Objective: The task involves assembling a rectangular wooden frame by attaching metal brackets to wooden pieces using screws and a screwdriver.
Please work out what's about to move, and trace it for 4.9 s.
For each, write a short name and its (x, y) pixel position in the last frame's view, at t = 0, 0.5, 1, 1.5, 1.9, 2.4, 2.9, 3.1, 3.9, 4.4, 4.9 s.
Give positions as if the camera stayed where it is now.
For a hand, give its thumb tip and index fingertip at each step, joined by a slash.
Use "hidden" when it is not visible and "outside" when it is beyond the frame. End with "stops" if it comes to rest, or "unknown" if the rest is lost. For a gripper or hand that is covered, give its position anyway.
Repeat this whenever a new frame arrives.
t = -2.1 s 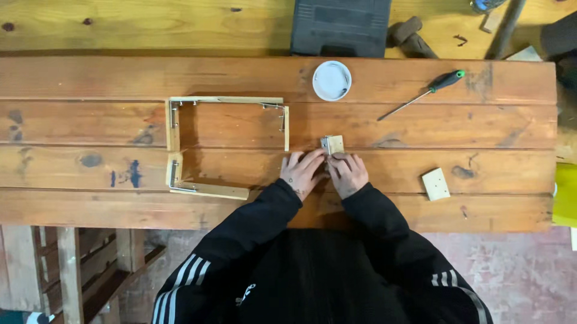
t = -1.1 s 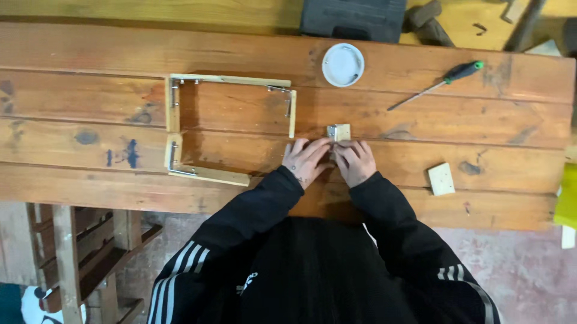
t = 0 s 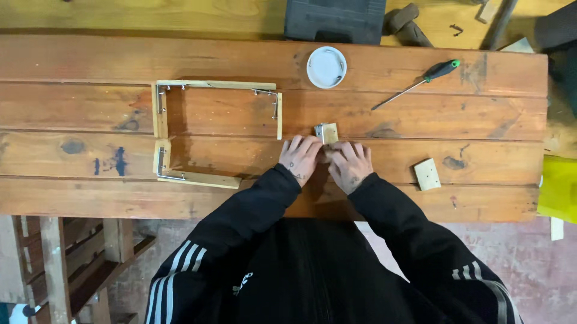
screwdriver with black and green handle: (421, 82) (418, 87) (401, 138) (371, 153) (367, 154) (344, 153) (331, 153) (330, 151) (329, 155) (332, 154) (340, 157)
left hand: (316, 156)/(320, 147) (319, 151)/(313, 152) (319, 152)/(315, 153) (323, 153)/(316, 151) stops
right hand: (333, 164)/(333, 161) (436, 91)/(431, 72) (435, 130)/(438, 118) (375, 151)/(393, 144) (369, 153)/(385, 146) (349, 157)/(349, 143) (350, 160)/(348, 154) (338, 160)/(345, 159) (341, 155)/(344, 162) (341, 156)/(343, 161) (353, 168)/(351, 171)

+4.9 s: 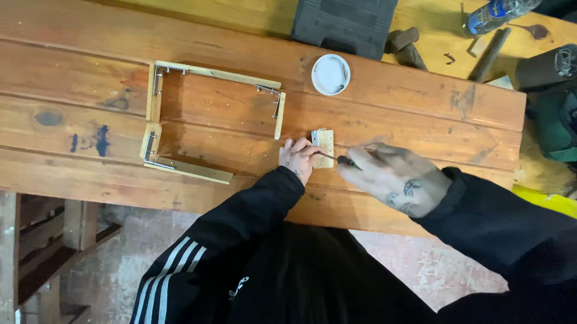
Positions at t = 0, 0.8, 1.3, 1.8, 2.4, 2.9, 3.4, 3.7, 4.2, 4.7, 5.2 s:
screwdriver with black and green handle: (341, 159) (398, 138) (395, 135) (395, 135) (395, 135) (395, 135) (395, 135) (395, 135) (395, 135) (384, 133) (434, 138)
left hand: (320, 154)/(317, 154) (322, 155)/(316, 150) (313, 157)/(314, 147) (329, 167)/(317, 147) (328, 169)/(317, 149) (327, 168)/(318, 149) (327, 167)/(317, 150) (322, 170)/(315, 152) (312, 149)/(313, 145) (319, 142)/(312, 140) (321, 139)/(315, 135)
right hand: (355, 171)/(352, 174) (410, 150)/(414, 136) (324, 131)/(325, 114) (340, 83)/(343, 82) (334, 87)/(334, 80) (329, 86)/(335, 82) (327, 137)/(329, 131) (319, 137)/(320, 136) (324, 139)/(322, 140) (383, 143)/(386, 129) (454, 146)/(458, 133)

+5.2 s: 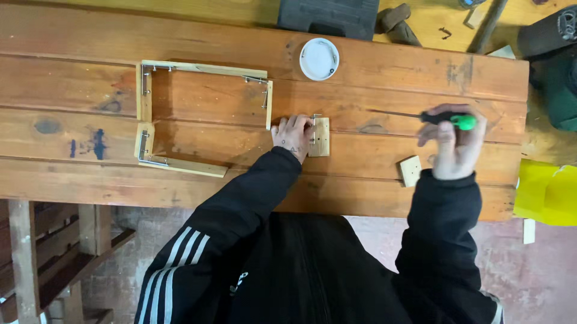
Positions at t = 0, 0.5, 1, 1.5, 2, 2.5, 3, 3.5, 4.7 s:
screwdriver with black and green handle: (422, 116) (350, 119) (337, 117) (321, 123) (329, 118) (340, 115) (342, 110) (328, 119) (318, 127)
right hand: (444, 123)/(448, 109) (370, 113)/(379, 97) (351, 113)/(356, 90) (319, 122)/(332, 110) (349, 117)/(350, 111) (379, 134)/(364, 113) (378, 112)/(370, 103) (347, 124)/(338, 106) (331, 118)/(344, 114)

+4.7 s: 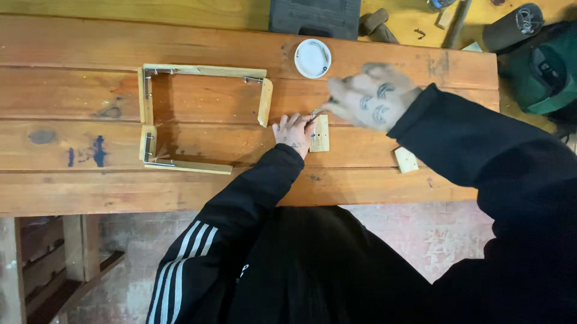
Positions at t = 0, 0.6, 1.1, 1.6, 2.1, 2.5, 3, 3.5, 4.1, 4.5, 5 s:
screwdriver with black and green handle: (326, 107) (427, 100) (396, 109) (408, 111) stops
small wooden block with metal bracket: (319, 133) (319, 132) (315, 131) (332, 149) (334, 169) (351, 185) (407, 170) (448, 166) (325, 112) stops
small wooden block with holes: (406, 159) (406, 159) (406, 159) (406, 159) (406, 159) (406, 159) (406, 159) (379, 153) (314, 135) (318, 135) (321, 133)
left hand: (317, 125)/(311, 122) (312, 122)/(310, 119) (324, 150)/(298, 135) (323, 170)/(321, 148) (327, 178)/(321, 158) (330, 194)/(326, 178) (396, 179)/(404, 156) (377, 168)/(385, 147) (313, 147)/(309, 139) (319, 145)/(316, 138) (321, 140)/(319, 138)
right hand: (332, 104)/(344, 100) (440, 103)/(450, 89) (388, 119)/(395, 113) (328, 146)/(333, 133) (333, 174)/(339, 160) (360, 195)/(363, 176) (392, 185)/(391, 176) (433, 175)/(441, 176) (325, 115)/(330, 113) stops

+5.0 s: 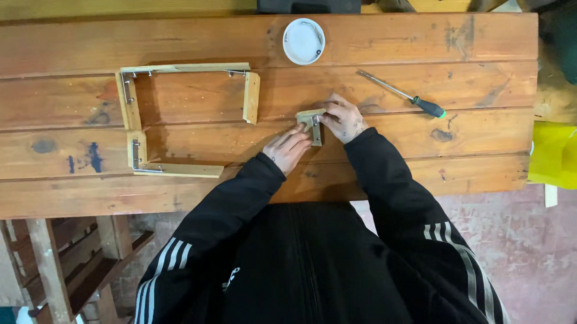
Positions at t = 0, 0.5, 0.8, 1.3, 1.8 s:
left hand: (311, 142)/(309, 139) (308, 144)/(312, 137) (309, 146)/(313, 137) stops
right hand: (314, 114)/(317, 110) (316, 113)/(316, 108) (333, 102)/(333, 94) (296, 49)/(293, 42) (292, 54)/(292, 50)

